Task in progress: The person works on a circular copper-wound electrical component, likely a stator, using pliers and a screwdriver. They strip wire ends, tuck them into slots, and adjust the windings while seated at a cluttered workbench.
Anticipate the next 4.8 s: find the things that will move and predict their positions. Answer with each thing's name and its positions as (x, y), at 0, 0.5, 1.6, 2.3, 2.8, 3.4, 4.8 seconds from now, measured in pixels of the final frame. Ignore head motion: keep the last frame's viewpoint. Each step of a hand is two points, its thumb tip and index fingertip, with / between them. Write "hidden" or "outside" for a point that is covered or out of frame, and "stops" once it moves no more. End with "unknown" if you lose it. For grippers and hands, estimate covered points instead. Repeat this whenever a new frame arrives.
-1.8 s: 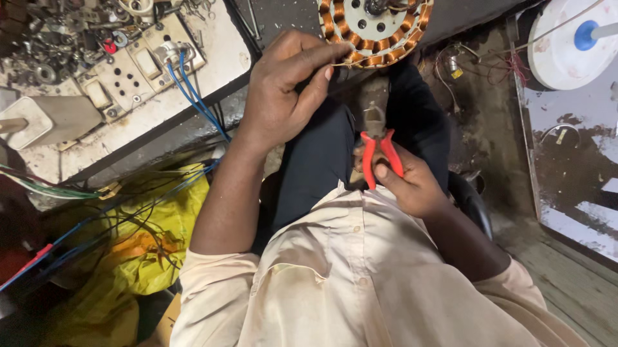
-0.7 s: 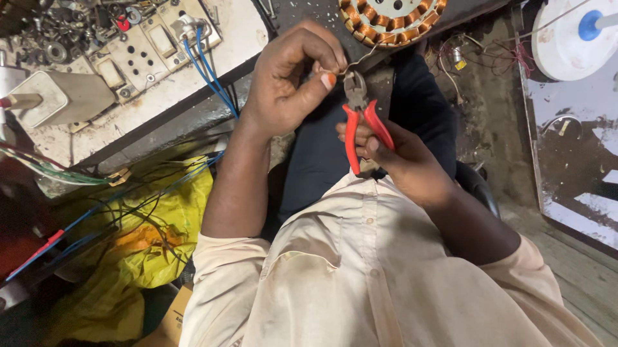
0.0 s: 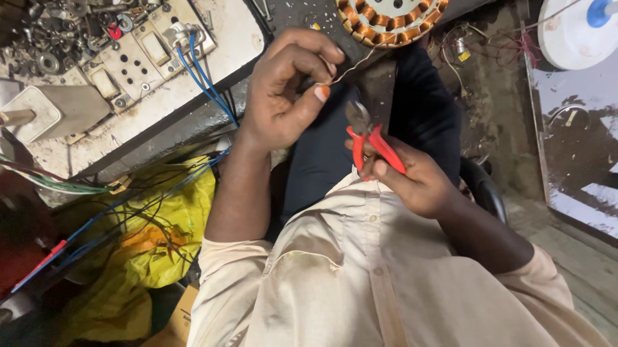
red-handled cutting pliers: (365, 138) (347, 109) (337, 110) (333, 110) (332, 110) (341, 129) (356, 95)
thin pale wire end: (345, 72) (340, 72) (341, 67) (338, 68) (340, 68) (341, 59) (341, 65)
left hand: (327, 85)/(323, 81) (317, 88)/(317, 84) (317, 78)/(322, 76) (310, 75)/(312, 73) (308, 73)/(308, 71) (297, 57)/(302, 53) (297, 68)/(298, 60)
right hand: (377, 165)/(357, 140) (355, 145)/(346, 146) (324, 140)/(318, 123) (333, 138)/(315, 118) (322, 139)/(315, 115) (328, 151)/(325, 131) (352, 115)/(343, 96)

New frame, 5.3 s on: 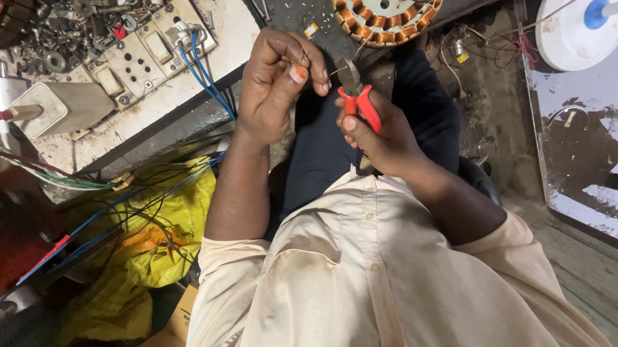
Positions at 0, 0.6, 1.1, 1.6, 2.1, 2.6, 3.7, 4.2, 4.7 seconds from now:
red-handled cutting pliers: (356, 97) (356, 105) (367, 125) (360, 110) (349, 90) (353, 91) (350, 81) (348, 94) (354, 107)
copper-wound stator with shaft: (387, 7) (387, 7) (387, 7) outside stops
thin pale wire end: (338, 70) (337, 79) (352, 102) (352, 86) hidden hidden hidden hidden hidden
left hand: (301, 69)/(299, 64) (309, 70)/(307, 68) (347, 56)/(342, 16) (356, 43)/(354, 34) (356, 49)/(355, 44) (352, 50)/(350, 42) (355, 47)/(355, 41) (370, 73)/(359, 34) (350, 69)/(347, 48)
right hand: (345, 122)/(342, 102) (345, 132)/(343, 110) (370, 145)/(356, 135) (369, 136)/(353, 115) (363, 114)/(343, 111) (372, 114)/(349, 102) (350, 104)/(347, 89) (360, 114)/(344, 104) (367, 132)/(358, 104)

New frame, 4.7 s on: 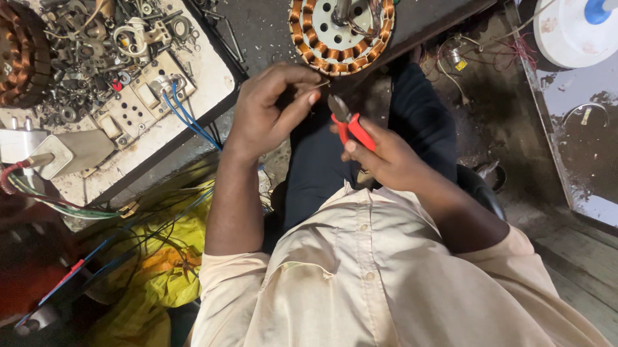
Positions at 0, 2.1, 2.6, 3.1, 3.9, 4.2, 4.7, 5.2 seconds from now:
red-handled cutting pliers: (346, 123) outside stops
copper-wound stator with shaft: (342, 26) (328, 11) (328, 18) (336, 18) (345, 15) stops
left hand: (317, 93)/(312, 76) (313, 67)/(308, 56) (314, 69)/(311, 57) (316, 63)/(311, 58) (325, 63)/(320, 58) (326, 63)/(321, 59) (327, 62)/(322, 58) (334, 72)/(326, 61)

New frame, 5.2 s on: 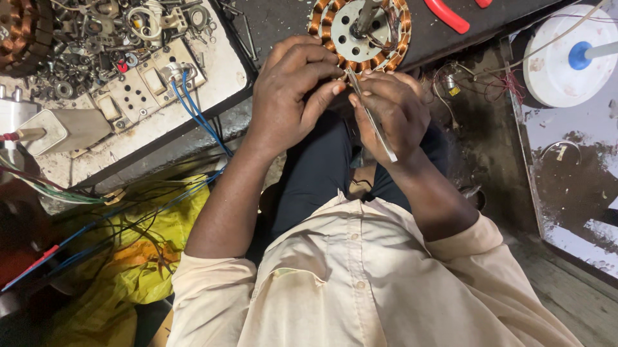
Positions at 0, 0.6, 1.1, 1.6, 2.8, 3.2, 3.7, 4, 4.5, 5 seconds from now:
metal tweezers: (371, 116) (381, 114) (388, 119) (396, 153) (369, 112) (365, 114) (372, 94) (370, 89) (366, 92) (336, 158)
copper-wound stator with shaft: (359, 32) (360, 32) (356, 31) (351, 30) (348, 22) (348, 22) (348, 22) (348, 22) (345, 20) (343, 18)
left hand: (341, 86)/(334, 74) (342, 92)/(334, 68) (340, 85)/(339, 76) (346, 76)/(337, 77) (341, 102)/(335, 95) (342, 101)/(336, 94) (344, 110)/(338, 97) (331, 95)/(320, 72) (322, 80)/(315, 51) (325, 81)/(318, 58)
right hand: (348, 96)/(364, 98) (353, 99)/(370, 100) (357, 107)/(376, 105) (366, 143)/(380, 138) (364, 102)/(368, 84) (363, 105)/(367, 89) (374, 94)/(372, 72) (382, 93)/(373, 72) (377, 97)/(371, 75) (363, 151)/(345, 157)

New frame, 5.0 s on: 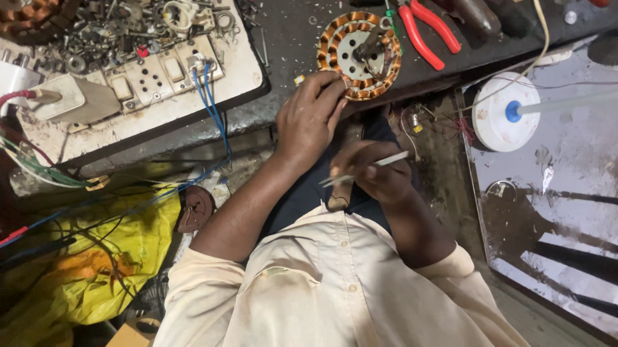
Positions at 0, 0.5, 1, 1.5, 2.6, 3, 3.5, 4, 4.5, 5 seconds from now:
red-handled cutting pliers: (418, 18) (418, 18) (418, 18) (418, 18) (418, 18) (411, 18) (409, 31) (420, 133) (365, 150) (358, 135)
metal tweezers: (365, 169) (378, 180) (402, 163) (418, 156) (432, 63) (438, 19) stops
left hand: (345, 105)/(344, 84) (358, 110)/(352, 91) (351, 111)/(352, 106) (348, 124)/(349, 118) (339, 120)/(341, 115) (343, 119)/(341, 118) (341, 120)/(339, 118) (342, 119)/(342, 116) (343, 118)/(345, 117) (344, 121)/(345, 120)
right hand: (375, 168)/(358, 172) (373, 181)/(361, 176) (389, 161)/(384, 152) (403, 153)/(398, 144) outside (411, 52)/(432, 35) (413, 62)/(434, 22) (448, 153)/(415, 125) (371, 171)/(356, 156) (368, 153)/(347, 135)

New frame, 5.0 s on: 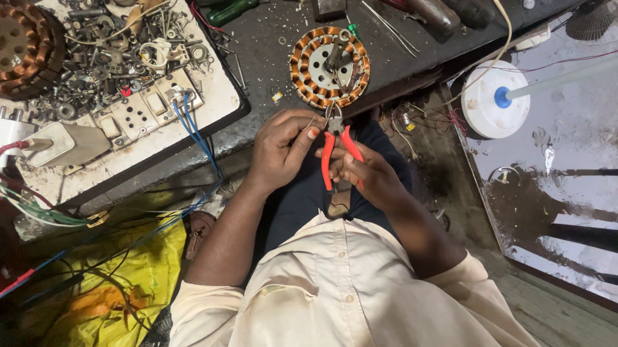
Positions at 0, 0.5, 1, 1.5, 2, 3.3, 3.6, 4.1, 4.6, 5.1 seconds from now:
red-handled cutting pliers: (337, 139) (337, 134) (335, 133) (333, 132) (332, 133) (356, 164) (372, 153) (405, 108) (378, 48) (377, 46)
thin pale wire end: (321, 120) (320, 122) (319, 122) (318, 122) (317, 123) (336, 135) hidden hidden hidden hidden
left hand: (315, 128)/(317, 127) (317, 130)/(320, 129) (316, 131)/(319, 130) (316, 131)/(319, 130) (316, 131)/(318, 130) (326, 134)/(325, 129) (342, 166)/(332, 127) (330, 128)/(324, 106) (334, 118)/(324, 89) (332, 122)/(321, 92)
right hand: (347, 155)/(326, 140) (351, 147)/(327, 136) (347, 148)/(315, 141) (346, 141)/(316, 140) (331, 151)/(318, 148) (356, 176)/(346, 165) (372, 167)/(361, 161) (398, 127)/(417, 97) (380, 74)/(392, 44) (403, 43)/(401, 26)

